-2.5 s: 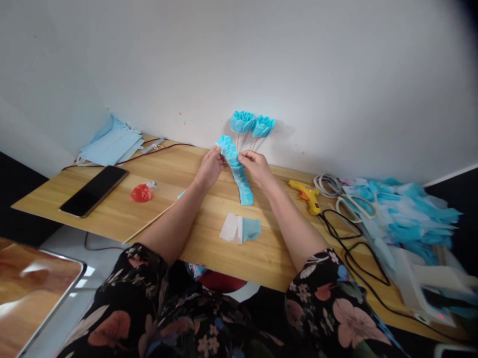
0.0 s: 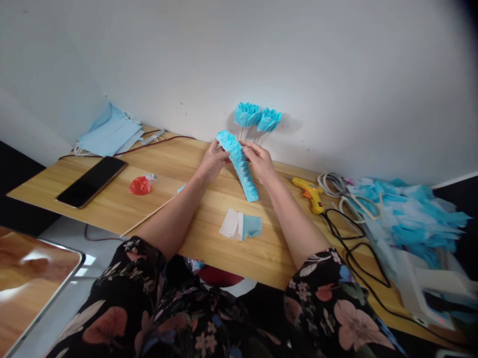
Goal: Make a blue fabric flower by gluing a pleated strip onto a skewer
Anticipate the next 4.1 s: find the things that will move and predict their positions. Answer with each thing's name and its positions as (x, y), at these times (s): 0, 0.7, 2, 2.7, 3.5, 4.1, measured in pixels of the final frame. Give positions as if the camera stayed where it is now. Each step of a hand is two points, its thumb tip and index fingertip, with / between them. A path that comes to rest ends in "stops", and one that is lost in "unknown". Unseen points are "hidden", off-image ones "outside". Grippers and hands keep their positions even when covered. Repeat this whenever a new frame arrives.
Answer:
pleated blue fabric strip: (240, 162) (237, 160) (236, 151) (235, 147) (231, 143) (227, 141)

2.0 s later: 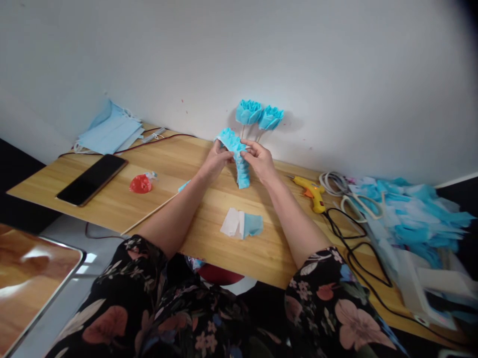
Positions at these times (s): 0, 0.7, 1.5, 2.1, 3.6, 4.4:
pleated blue fabric strip: (238, 149) (236, 145) (232, 141) (229, 139) (228, 138) (237, 145)
left hand: (235, 151)/(231, 138) (234, 148)/(229, 139) (235, 148)/(228, 140) (231, 149)/(224, 140) (235, 153)/(229, 142) (247, 161)/(241, 142)
right hand: (239, 152)/(239, 141) (240, 152)/(240, 140) (240, 151)/(240, 140) (240, 151)/(239, 140) (247, 145)/(240, 141) (247, 168)/(247, 154)

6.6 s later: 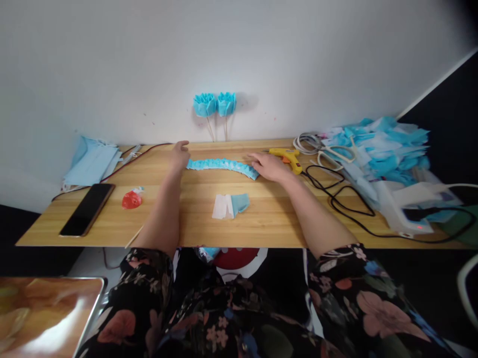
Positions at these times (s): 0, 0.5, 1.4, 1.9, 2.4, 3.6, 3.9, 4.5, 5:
white and blue fabric squares: (230, 206) (230, 206) (227, 207) (231, 170) (228, 165) (223, 175) (225, 172) (226, 165) (226, 163)
right hand: (254, 162)/(247, 156) (243, 163)/(235, 157) (228, 200)/(232, 203) (235, 166)/(236, 167) (234, 166)/(238, 167) (230, 165)/(230, 169) (233, 165)/(235, 169) (237, 160)/(239, 164) (238, 158)/(239, 163)

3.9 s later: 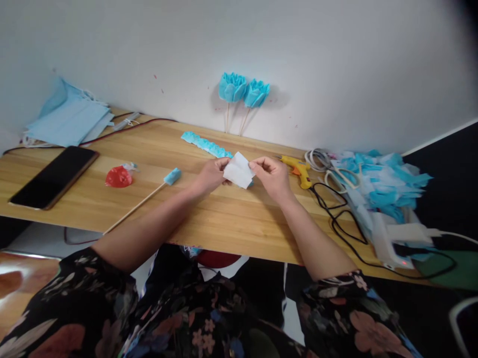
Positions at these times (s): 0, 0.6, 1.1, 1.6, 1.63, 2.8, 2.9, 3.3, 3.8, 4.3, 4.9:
white and blue fabric squares: (239, 170) (242, 162) (243, 160) (243, 161) (243, 161) (248, 164) (245, 164) (240, 158) (236, 159) (246, 153) (248, 154)
left hand: (238, 175)/(236, 173) (236, 148)/(235, 170) (240, 164)/(228, 173) (244, 165)/(233, 173) (243, 164)/(232, 173) (238, 152)/(240, 176) (237, 150)/(242, 173) (238, 161)/(235, 149) (236, 160)/(233, 135) (234, 161)/(233, 143) (240, 155)/(234, 163)
right hand: (250, 164)/(249, 169) (255, 159)/(254, 164) (257, 158)/(255, 163) (256, 158)/(254, 163) (256, 158)/(254, 163) (255, 160)/(253, 160) (254, 163)/(251, 161) (251, 169)/(244, 170) (259, 153)/(247, 166) (251, 161)/(251, 163) (250, 161)/(252, 166)

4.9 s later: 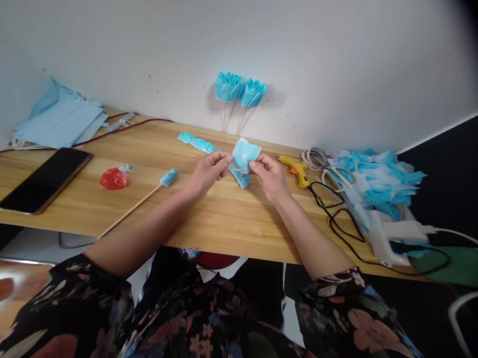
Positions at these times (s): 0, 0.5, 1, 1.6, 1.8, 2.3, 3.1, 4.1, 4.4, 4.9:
white and blue fabric squares: (245, 154) (242, 160) (242, 157) (244, 157) (244, 157) (241, 158) (241, 159) (245, 161) (248, 159) (239, 164)
left hand: (237, 156)/(231, 164) (243, 166)/(231, 170) (240, 164)/(230, 171) (237, 165)/(229, 171) (235, 164)/(227, 172) (240, 169)/(231, 173) (238, 171)/(230, 175) (240, 174)/(230, 177) (236, 160)/(232, 170) (231, 158)/(224, 161)
right hand: (247, 161)/(250, 166) (246, 161)/(247, 165) (245, 163)/(245, 157) (247, 161)/(247, 155) (247, 162)/(247, 156) (249, 160)/(244, 157) (244, 170)/(243, 154) (248, 160)/(250, 165) (252, 158)/(252, 163) (244, 162)/(248, 164)

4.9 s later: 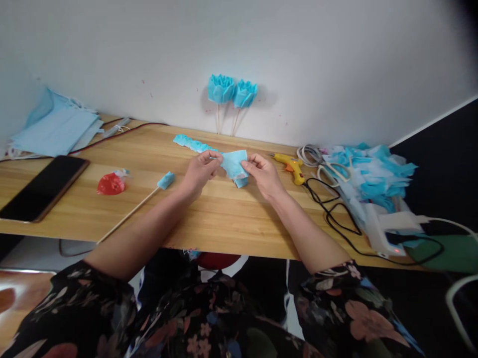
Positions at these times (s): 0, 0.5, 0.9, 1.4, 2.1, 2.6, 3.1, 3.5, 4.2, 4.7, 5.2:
white and blue fabric squares: (235, 164) (238, 162) (231, 168) (234, 172) (225, 161) (224, 160) (226, 161) (228, 161) stops
left hand: (226, 159)/(220, 161) (233, 161)/(234, 155) (222, 164)/(224, 155) (227, 165)/(231, 159) (222, 154)/(222, 161) (220, 152)/(221, 159) (224, 154)/(225, 159) (225, 155)/(225, 161) (224, 154)/(224, 161) (226, 156)/(228, 163) (229, 159)/(231, 164)
right hand: (239, 162)/(244, 164) (244, 157)/(239, 162) (251, 153)/(244, 154) (235, 169)/(232, 155) (242, 160)/(240, 153) (232, 170)/(239, 176) (233, 169)/(227, 169) (233, 166)/(234, 171) (237, 164)/(238, 166) (235, 169)/(236, 169) (236, 168)/(238, 173)

